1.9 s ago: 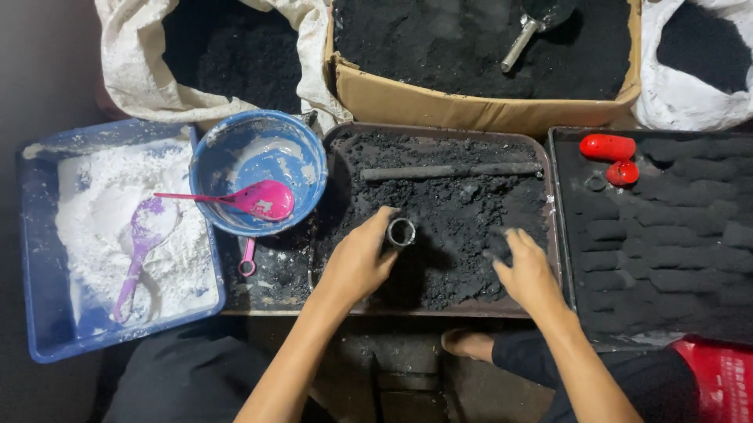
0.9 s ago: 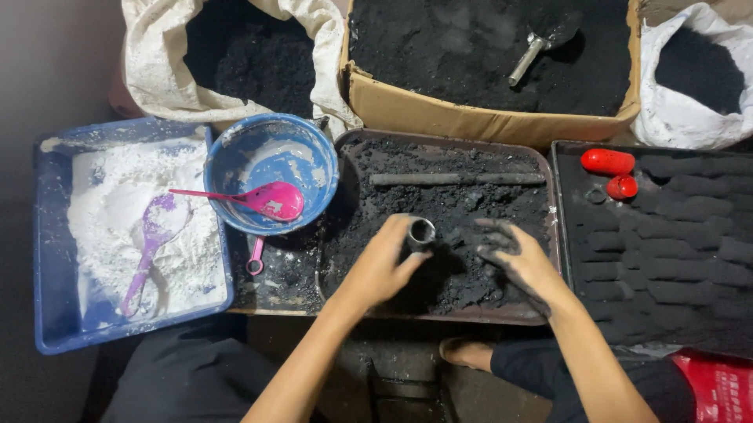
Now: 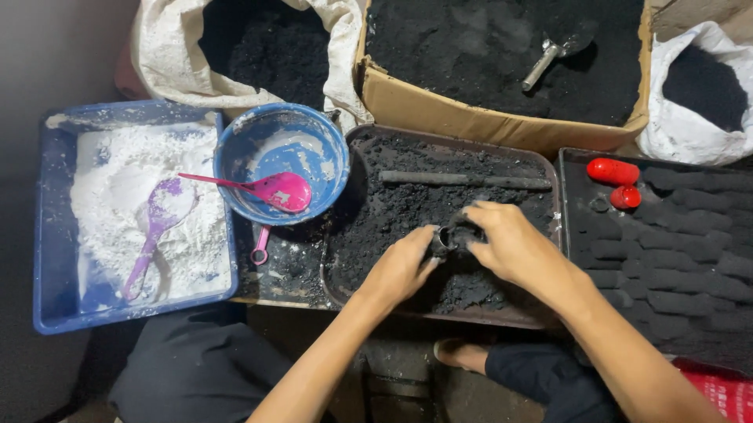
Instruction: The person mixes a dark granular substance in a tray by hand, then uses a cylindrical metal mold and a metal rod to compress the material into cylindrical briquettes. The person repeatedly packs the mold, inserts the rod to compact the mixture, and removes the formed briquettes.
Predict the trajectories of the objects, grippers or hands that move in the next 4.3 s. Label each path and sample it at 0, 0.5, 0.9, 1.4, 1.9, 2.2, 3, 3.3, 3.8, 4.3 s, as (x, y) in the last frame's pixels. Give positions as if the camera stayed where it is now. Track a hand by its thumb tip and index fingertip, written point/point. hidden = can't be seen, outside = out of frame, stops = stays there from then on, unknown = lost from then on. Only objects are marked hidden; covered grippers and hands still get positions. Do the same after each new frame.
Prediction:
right hand: (469, 244)/(457, 213) (457, 247)/(448, 217) (461, 269)/(489, 207) (478, 253)/(492, 231) (510, 184)/(492, 201) (463, 197)/(455, 200) (454, 269)/(447, 240) (462, 258)/(451, 236) (470, 209)/(463, 183) (481, 198)/(462, 176)

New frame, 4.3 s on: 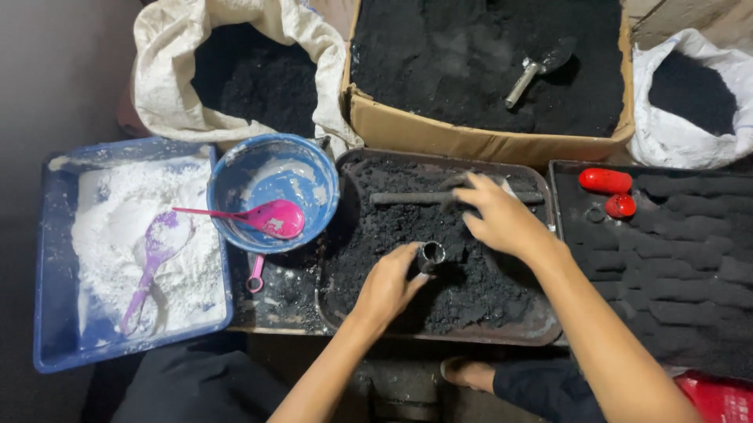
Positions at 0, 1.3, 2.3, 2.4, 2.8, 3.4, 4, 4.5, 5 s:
long dark metal rod: (455, 197) (455, 197) (455, 197) (455, 197) (455, 197) (456, 197) (538, 181) (510, 144) (571, 218)
left hand: (427, 275)/(424, 246) (432, 276)/(431, 246) (428, 279)/(426, 246) (428, 279)/(426, 246) (428, 283)/(430, 253) (424, 281)/(426, 251) (423, 283)/(428, 254) (423, 281)/(425, 251) (424, 282)/(425, 261)
right hand: (468, 217)/(449, 195) (508, 314)/(511, 288) (451, 264)/(435, 240) (449, 260)/(434, 239) (456, 296)/(448, 271) (515, 219)/(507, 190) (598, 190)/(585, 167) (520, 116)/(529, 110) (749, 162)/(673, 199)

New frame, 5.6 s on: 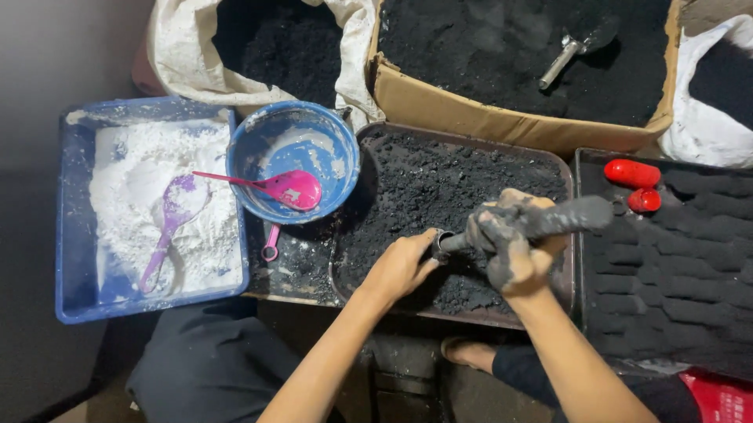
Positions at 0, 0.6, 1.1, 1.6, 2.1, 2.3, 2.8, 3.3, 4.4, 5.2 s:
cylindrical metal mold: (442, 244) (452, 251) (454, 252) (451, 247) (446, 242) (446, 240) (440, 245) (437, 244) (436, 244) (419, 252)
long dark metal rod: (506, 228) (522, 224) (539, 230) (519, 240) (498, 229) (497, 213) (483, 222) (489, 217) (601, 279) (505, 331)
left hand: (435, 263)/(436, 232) (458, 274)/(426, 236) (460, 266)/(459, 234) (457, 265)/(458, 233) (464, 246)/(454, 248) (466, 246)/(453, 250) (455, 253)/(436, 224) (453, 259)/(442, 234) (419, 236)/(409, 218) (413, 210)/(423, 231)
right hand: (482, 218)/(510, 228) (533, 212)/(554, 202) (510, 196)/(520, 189) (503, 221)/(509, 226) (482, 211)/(493, 232) (483, 205)/(500, 201) (466, 204)/(476, 222) (466, 208)/(474, 223) (684, 271)/(666, 299) (569, 371)/(542, 350)

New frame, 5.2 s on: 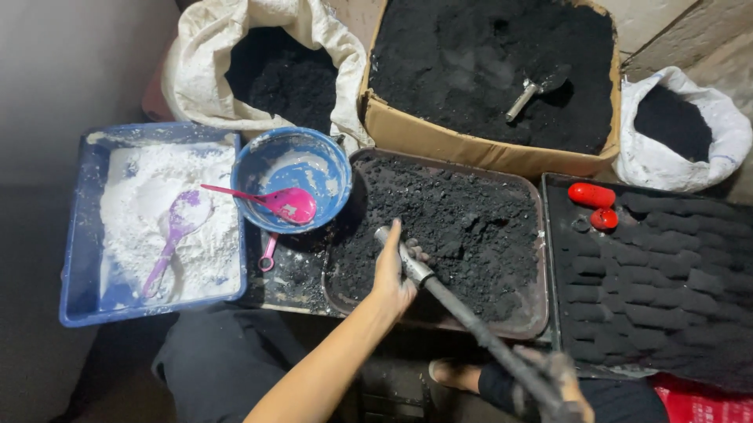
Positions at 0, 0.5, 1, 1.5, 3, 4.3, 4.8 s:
cylindrical metal mold: (404, 255) (405, 247) (443, 283) (490, 306) (498, 250) stops
long dark metal rod: (485, 338) (469, 335) (451, 330) (490, 328) (499, 256) stops
short black cylindrical briquette: hidden hidden (422, 212) (422, 212) (462, 222) hidden hidden
left hand: (399, 218)/(408, 238) (416, 214)/(406, 227) (459, 259)/(447, 263) (499, 299)/(493, 297) (462, 229)/(463, 215) (416, 278)/(426, 262) (426, 284)/(429, 283)

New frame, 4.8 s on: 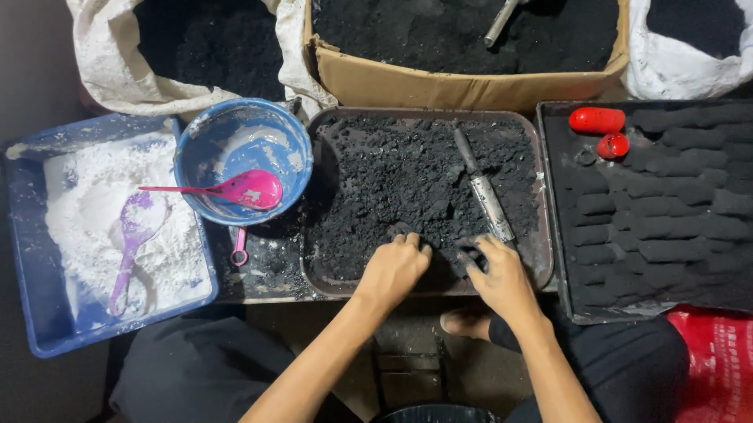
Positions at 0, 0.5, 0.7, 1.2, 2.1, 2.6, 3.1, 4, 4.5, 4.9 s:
short black cylindrical briquette: hidden hidden hidden (380, 204) (413, 205) hidden hidden hidden hidden hidden
left hand: (416, 256)/(420, 254) (417, 255)/(417, 255) (415, 255)/(419, 251) (394, 198)/(385, 190) (411, 197)/(405, 194) (397, 197)/(392, 188) (389, 201)/(378, 202) (380, 233)/(374, 215) (388, 234)/(385, 216) (395, 231)/(390, 213)
right hand: (468, 262)/(461, 247) (472, 260)/(462, 245) (468, 257)/(461, 243) (408, 225)/(416, 180) (423, 200)/(425, 190) (439, 188)/(434, 169) (445, 190)/(439, 173) (404, 189)/(407, 175) (404, 169)/(411, 164) (401, 205)/(408, 171)

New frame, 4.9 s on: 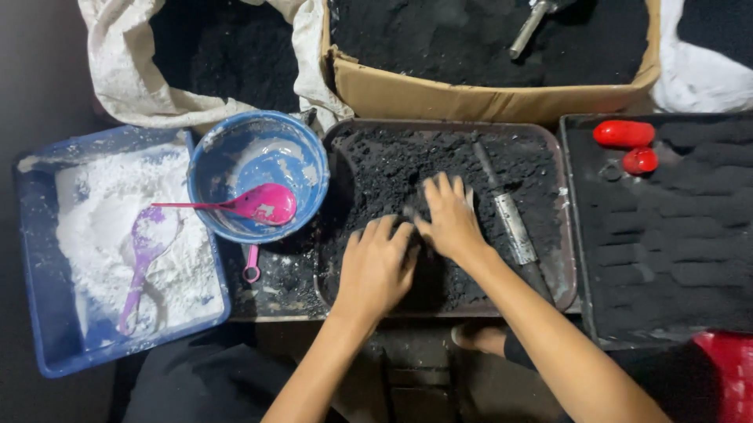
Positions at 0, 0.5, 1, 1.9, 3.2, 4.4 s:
cylindrical metal mold: (514, 229) (513, 225) (513, 209) (436, 139) (444, 135) (444, 135)
long dark metal rod: (516, 234) (519, 238) (521, 228) (443, 141) (445, 135) (445, 135)
left hand: (415, 250)/(409, 231) (415, 246)/(407, 227) (412, 242)/(406, 223) (396, 267)/(393, 246) (417, 199)/(392, 173) (417, 251)/(409, 197)
right hand: (418, 220)/(426, 184) (508, 246)/(525, 225) (503, 227)/(511, 218) (459, 151)/(447, 125) (413, 226)/(424, 202) (453, 225)/(458, 213)

